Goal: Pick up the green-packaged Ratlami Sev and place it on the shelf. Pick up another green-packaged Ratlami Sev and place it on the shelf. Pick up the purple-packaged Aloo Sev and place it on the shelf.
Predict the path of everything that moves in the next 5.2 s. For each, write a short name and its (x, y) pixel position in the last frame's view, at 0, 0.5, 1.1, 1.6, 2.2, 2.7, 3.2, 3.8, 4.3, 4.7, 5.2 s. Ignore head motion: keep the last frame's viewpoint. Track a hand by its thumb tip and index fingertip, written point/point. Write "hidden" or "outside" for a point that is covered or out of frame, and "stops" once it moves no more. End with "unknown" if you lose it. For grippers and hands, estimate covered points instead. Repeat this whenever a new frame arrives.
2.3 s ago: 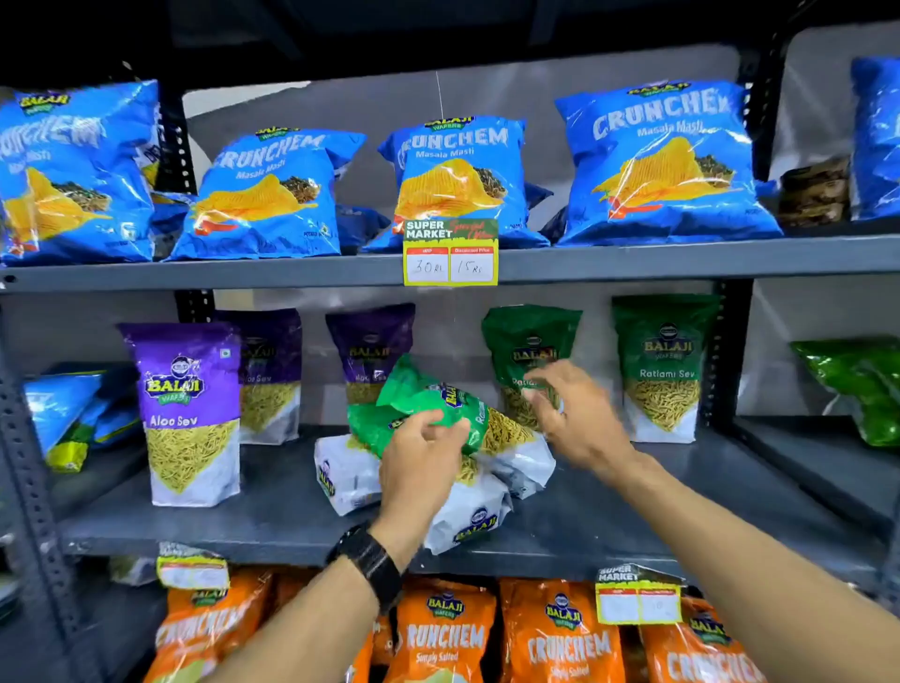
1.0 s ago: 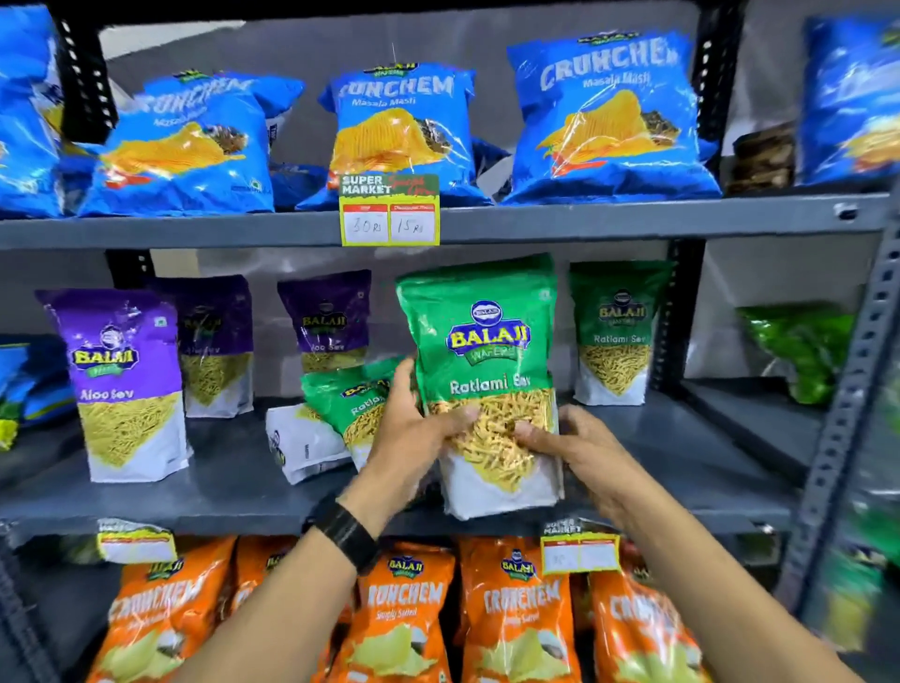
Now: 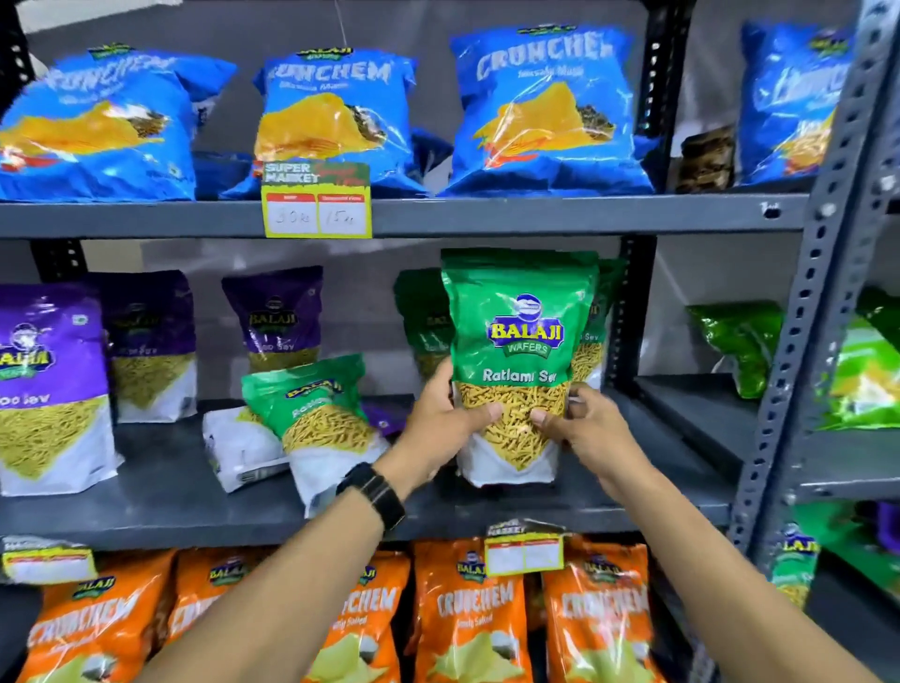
green Ratlami Sev pouch: (515, 370) (570, 371) (584, 370) stops
green Ratlami Sev pouch: (321, 430) (321, 430) (321, 430) (302, 435) (273, 454) (400, 380) (437, 381) stops
purple Aloo Sev pouch: (260, 442) (260, 442) (260, 442) (260, 442) (260, 442) (260, 442) (260, 442) (260, 442) (269, 444) (242, 426) (201, 439)
left hand: (492, 422)/(480, 372) (568, 410)/(540, 379) (374, 407)/(363, 370) (321, 434)/(325, 458) (258, 555)/(259, 497) (387, 455)/(377, 416) (421, 445)/(407, 409) (265, 386)/(259, 374) (249, 433)/(252, 443) (211, 468)/(226, 453) (156, 543)/(175, 489)
right hand: (533, 418)/(541, 399) (584, 413)/(599, 390) (459, 420)/(465, 414) (344, 434)/(358, 448) (313, 526)/(345, 477) (420, 439)/(447, 404) (456, 434)/(475, 409) (337, 444)/(346, 445) (274, 448)/(276, 455) (253, 481)/(275, 452) (239, 536)/(260, 467)

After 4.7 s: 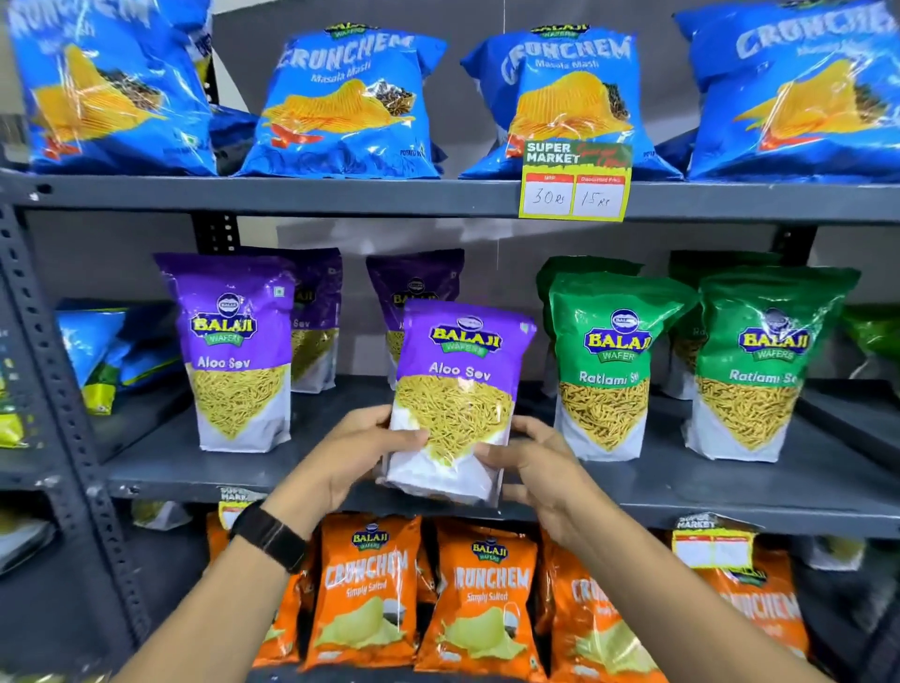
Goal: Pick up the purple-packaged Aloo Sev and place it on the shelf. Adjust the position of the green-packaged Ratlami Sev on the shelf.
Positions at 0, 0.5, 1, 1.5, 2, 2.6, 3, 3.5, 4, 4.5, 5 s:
green Ratlami Sev pouch: (759, 366) (759, 366) (759, 366) (759, 366) (759, 366) (759, 366) (759, 366) (759, 366) (759, 366) (759, 366) (729, 368)
purple Aloo Sev pouch: (456, 401) (453, 412) (406, 355) (425, 366) (407, 362) (400, 363) stops
left hand: (427, 440)/(430, 427) (426, 507)/(422, 457) (389, 417)/(388, 383) (404, 431)/(398, 408) (377, 423)/(379, 395) (369, 424)/(373, 405) (540, 418)/(525, 395) (626, 433)/(600, 405) (631, 438)/(596, 401) (631, 440)/(593, 405) (769, 453)/(709, 406)
right hand: (474, 455)/(483, 428) (491, 507)/(502, 442) (428, 423)/(439, 378) (444, 446)/(460, 402) (425, 440)/(440, 391) (425, 442)/(442, 390) (616, 417)/(634, 396) (643, 436)/(658, 414) (690, 374)/(699, 357) (717, 295)/(719, 296) (765, 427)/(801, 396)

